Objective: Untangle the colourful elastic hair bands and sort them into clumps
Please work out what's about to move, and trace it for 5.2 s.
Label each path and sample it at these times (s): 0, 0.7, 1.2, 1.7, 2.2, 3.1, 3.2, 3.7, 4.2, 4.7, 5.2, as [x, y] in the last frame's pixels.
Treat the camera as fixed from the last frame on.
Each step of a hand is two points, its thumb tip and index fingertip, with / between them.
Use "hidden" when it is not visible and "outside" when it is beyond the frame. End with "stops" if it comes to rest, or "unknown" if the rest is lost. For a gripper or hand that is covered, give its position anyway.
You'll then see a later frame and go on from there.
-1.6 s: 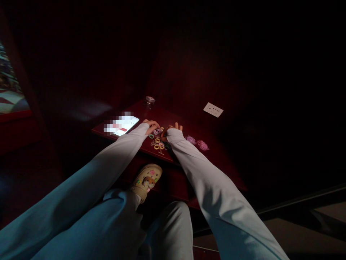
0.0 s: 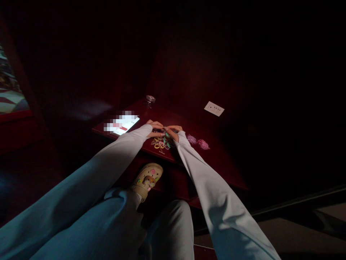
left hand: [164, 135]/[165, 131] [164, 135]/[163, 134] [158, 118]/[160, 126] [153, 111]/[159, 124] [153, 111]/[159, 124] [153, 112]/[158, 124] [156, 115]/[158, 124] [159, 119]/[159, 127] [158, 119]/[159, 127] [153, 125]/[158, 126] [156, 131]/[157, 131]
right hand: [166, 127]/[166, 128] [181, 125]/[181, 128] [180, 129]/[181, 131] [161, 140]/[160, 137] [151, 133]/[153, 133] [148, 125]/[153, 130] [152, 125]/[157, 129] unknown

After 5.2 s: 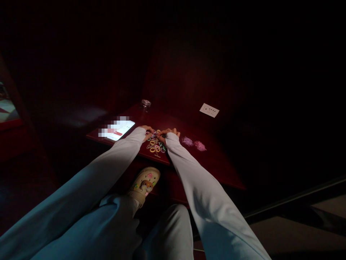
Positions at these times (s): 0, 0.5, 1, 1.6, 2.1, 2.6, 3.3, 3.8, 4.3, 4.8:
left hand: [152, 135]/[153, 134] [150, 134]/[153, 134] [151, 134]/[153, 134] [154, 131]/[153, 135] [155, 128]/[150, 135] [155, 129]/[152, 135] [154, 128]/[153, 133] [154, 127]/[154, 130] [151, 125]/[154, 128] [150, 131]/[151, 131]
right hand: [156, 134]/[157, 135] [155, 135]/[156, 136] [159, 134]/[159, 134] [157, 134]/[157, 135] [163, 134]/[161, 136] [155, 133]/[154, 135] [182, 133]/[182, 136] [172, 133]/[170, 133] [166, 140]/[160, 135] [164, 134]/[160, 134]

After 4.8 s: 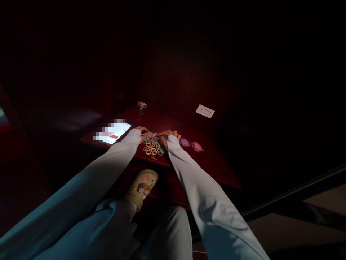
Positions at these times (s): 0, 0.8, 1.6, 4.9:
left hand: [147, 134]/[148, 133] [145, 135]/[147, 134] [146, 133]/[146, 133] [161, 175]/[166, 178]
right hand: [160, 136]/[157, 136] [152, 132]/[151, 135] [165, 138]/[163, 137] unknown

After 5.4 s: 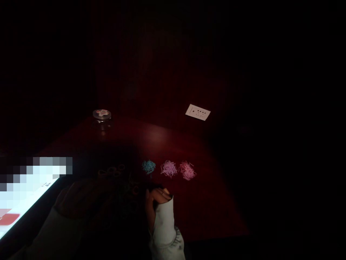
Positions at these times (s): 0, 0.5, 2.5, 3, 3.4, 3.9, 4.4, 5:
right hand: [147, 194]/[146, 208] [148, 191]/[144, 206] [146, 200]/[141, 204] [149, 192]/[143, 195] [147, 194]/[143, 197] [140, 189]/[140, 191] [145, 176]/[142, 183] [144, 179]/[140, 186]

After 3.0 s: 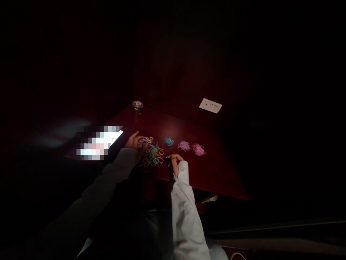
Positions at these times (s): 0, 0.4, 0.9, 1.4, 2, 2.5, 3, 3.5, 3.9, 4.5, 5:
left hand: [146, 144]/[144, 137] [143, 141]/[143, 137] [144, 141]/[146, 137] [139, 139]/[142, 137] [141, 144]/[144, 141] [137, 143]/[144, 140] [140, 143]/[145, 141] [142, 146]/[147, 141] stops
right hand: [171, 154]/[166, 158] [170, 153]/[166, 157] [166, 149]/[165, 153] [168, 144]/[166, 150] [167, 146]/[163, 152] [166, 145]/[163, 152] [159, 144]/[158, 144] [156, 145]/[157, 146] [160, 142]/[160, 144] [156, 142]/[158, 145] [161, 142]/[161, 146]

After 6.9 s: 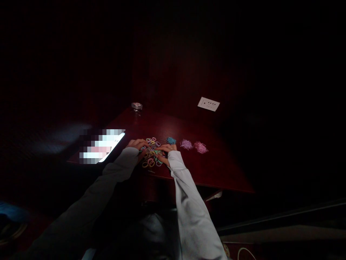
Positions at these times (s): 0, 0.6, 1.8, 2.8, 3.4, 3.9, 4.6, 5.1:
left hand: [145, 148]/[149, 146] [144, 147]/[148, 146] [153, 151]/[157, 147] [152, 151]/[156, 146] [152, 152]/[156, 144] [152, 151]/[154, 141] [152, 150]/[153, 142] [152, 149]/[150, 141]
right hand: [156, 155]/[154, 150] [163, 148]/[160, 147] [164, 145]/[161, 145] [157, 144]/[157, 146] [158, 142]/[159, 144] [172, 138]/[172, 142] [159, 137]/[159, 140] [156, 141]/[156, 142]

